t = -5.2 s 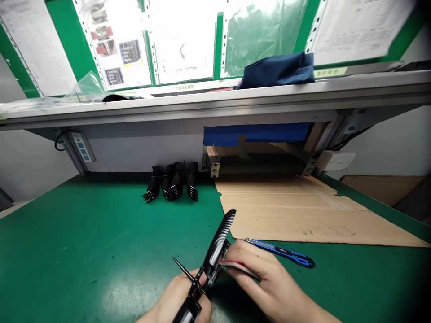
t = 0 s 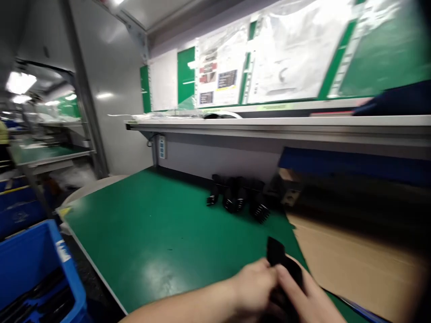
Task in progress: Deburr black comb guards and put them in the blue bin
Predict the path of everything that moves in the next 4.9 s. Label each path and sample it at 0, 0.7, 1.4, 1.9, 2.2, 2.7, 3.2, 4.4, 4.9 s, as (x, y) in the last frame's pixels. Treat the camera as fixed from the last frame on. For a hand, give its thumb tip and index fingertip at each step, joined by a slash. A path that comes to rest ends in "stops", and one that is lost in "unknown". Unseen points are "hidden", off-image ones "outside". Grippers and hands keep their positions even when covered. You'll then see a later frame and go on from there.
blue utility knife: (367, 313) outside outside outside outside outside outside outside outside
bunch of black comb guards: (281, 278) (288, 295) outside outside outside (301, 316) (305, 322) outside outside
left hand: (287, 267)/(289, 269) (280, 263)/(294, 270) (321, 320)/outside outside outside (305, 295)/(312, 309) (307, 303)/(313, 322) (321, 308)/outside unknown
right hand: (274, 264)/(265, 255) outside outside/(329, 317) outside outside outside/(320, 316) outside outside outside/(349, 313)

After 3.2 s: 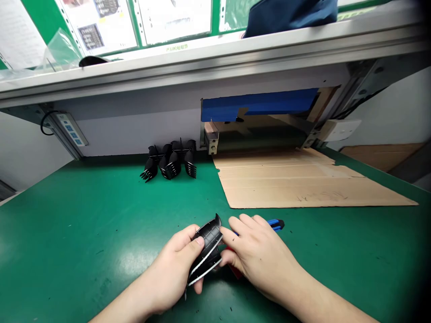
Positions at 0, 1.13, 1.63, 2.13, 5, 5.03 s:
blue utility knife: (259, 230) (248, 240) (272, 225) (276, 237) stops
bunch of black comb guards: (205, 251) (211, 252) (210, 265) (208, 276) hidden hidden
bunch of black comb guards: (207, 231) (207, 231) (207, 231) hidden (202, 223) (203, 222)
right hand: (220, 245)/(228, 243) (232, 236)/(238, 246) (241, 229)/(242, 217) (206, 288)/(206, 263) unknown

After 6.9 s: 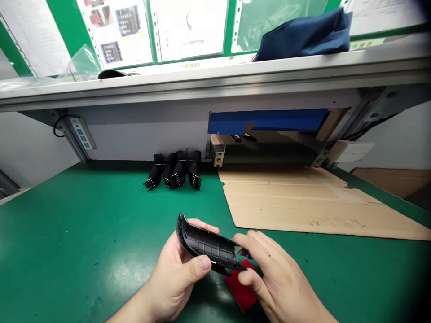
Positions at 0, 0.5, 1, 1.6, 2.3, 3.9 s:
blue utility knife: (249, 255) (276, 262) (266, 265) (265, 264) (277, 269) (268, 280)
bunch of black comb guards: (209, 248) (213, 258) (218, 258) (218, 257) (215, 253) (208, 246)
left hand: (207, 255)/(202, 227) (208, 269)/(205, 238) (211, 270)/(205, 238) (212, 264)/(207, 235) (208, 254)/(204, 230) (200, 247)/(195, 223)
right hand: (244, 273)/(234, 244) (244, 284)/(253, 278) (266, 279)/(256, 269) (269, 281)/(250, 275) (245, 286)/(236, 266) (259, 281)/(264, 286)

